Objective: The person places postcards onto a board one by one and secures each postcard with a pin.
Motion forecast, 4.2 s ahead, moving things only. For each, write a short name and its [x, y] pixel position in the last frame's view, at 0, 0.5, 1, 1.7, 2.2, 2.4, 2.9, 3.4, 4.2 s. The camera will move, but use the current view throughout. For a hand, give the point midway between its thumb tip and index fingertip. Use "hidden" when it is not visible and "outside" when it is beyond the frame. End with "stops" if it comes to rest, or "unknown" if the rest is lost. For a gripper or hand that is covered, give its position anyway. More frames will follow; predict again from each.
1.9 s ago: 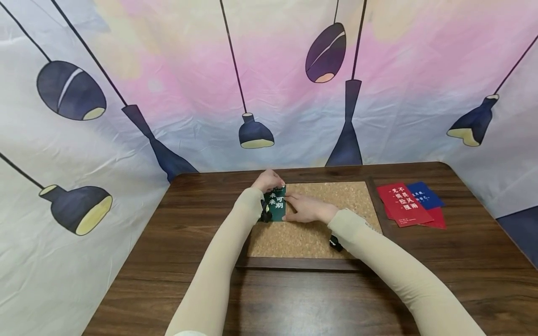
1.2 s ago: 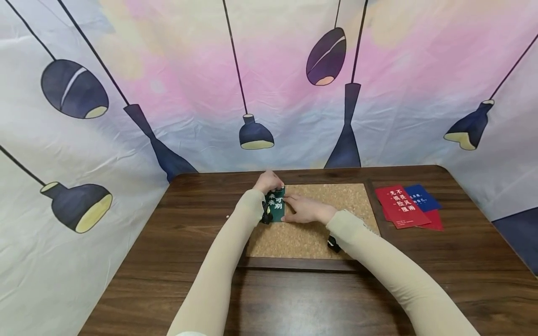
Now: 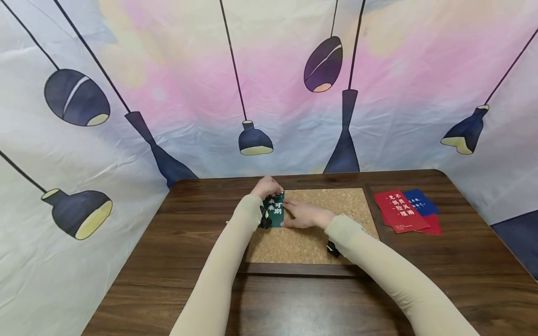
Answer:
left hand: [275, 191] [275, 192] [274, 192] [274, 191] [275, 191] [275, 191] [275, 190] [272, 191] [263, 213]

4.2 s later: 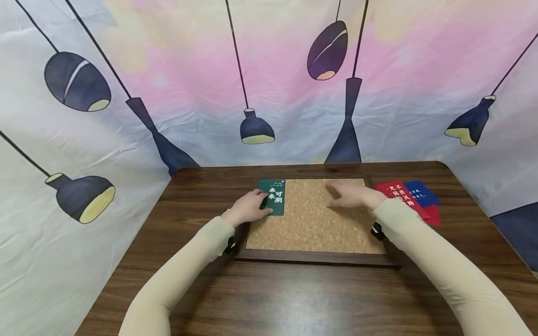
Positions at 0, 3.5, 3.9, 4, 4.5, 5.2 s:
red postcard with white vertical characters: [401, 198] hidden [401, 188] [400, 186] [389, 172] [359, 167]

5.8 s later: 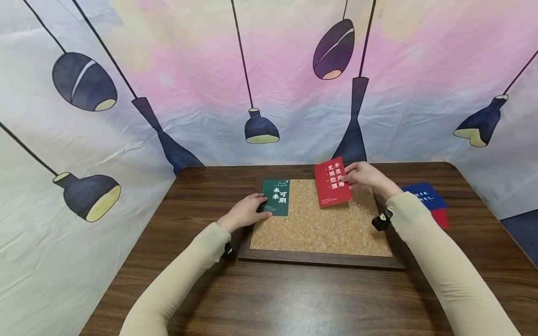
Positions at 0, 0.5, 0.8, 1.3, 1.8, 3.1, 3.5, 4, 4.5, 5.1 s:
red postcard with white vertical characters: [332, 183] [316, 190] [313, 192] [311, 196] [308, 198] stops
right hand: [336, 176] [319, 184] [317, 186] [317, 196] [315, 197] [311, 196] [311, 196] [313, 192] [312, 191] [309, 200]

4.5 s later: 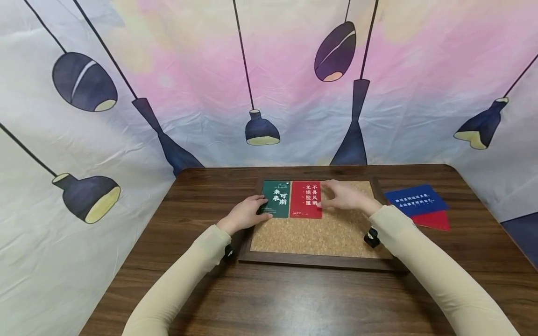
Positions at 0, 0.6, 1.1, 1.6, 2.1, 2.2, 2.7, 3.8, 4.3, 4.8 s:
right hand: [313, 193] [310, 202] [308, 204] [305, 205] [305, 205] [305, 205] [306, 204] [308, 203] stops

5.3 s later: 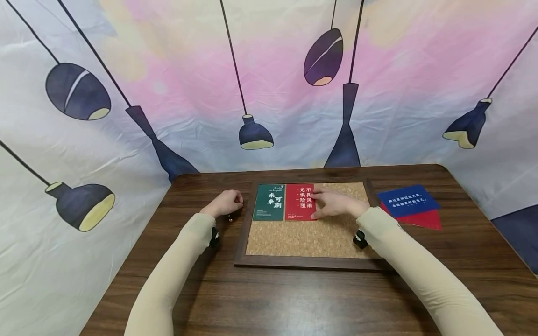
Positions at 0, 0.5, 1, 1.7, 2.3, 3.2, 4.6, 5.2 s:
small metal pin: [241, 204] [242, 202] [242, 192] [245, 188] [246, 189] [252, 186] [291, 178] [302, 182]
left hand: [234, 206] [234, 203] [235, 193] [238, 188] [238, 190] [243, 187] [285, 177] [295, 180]

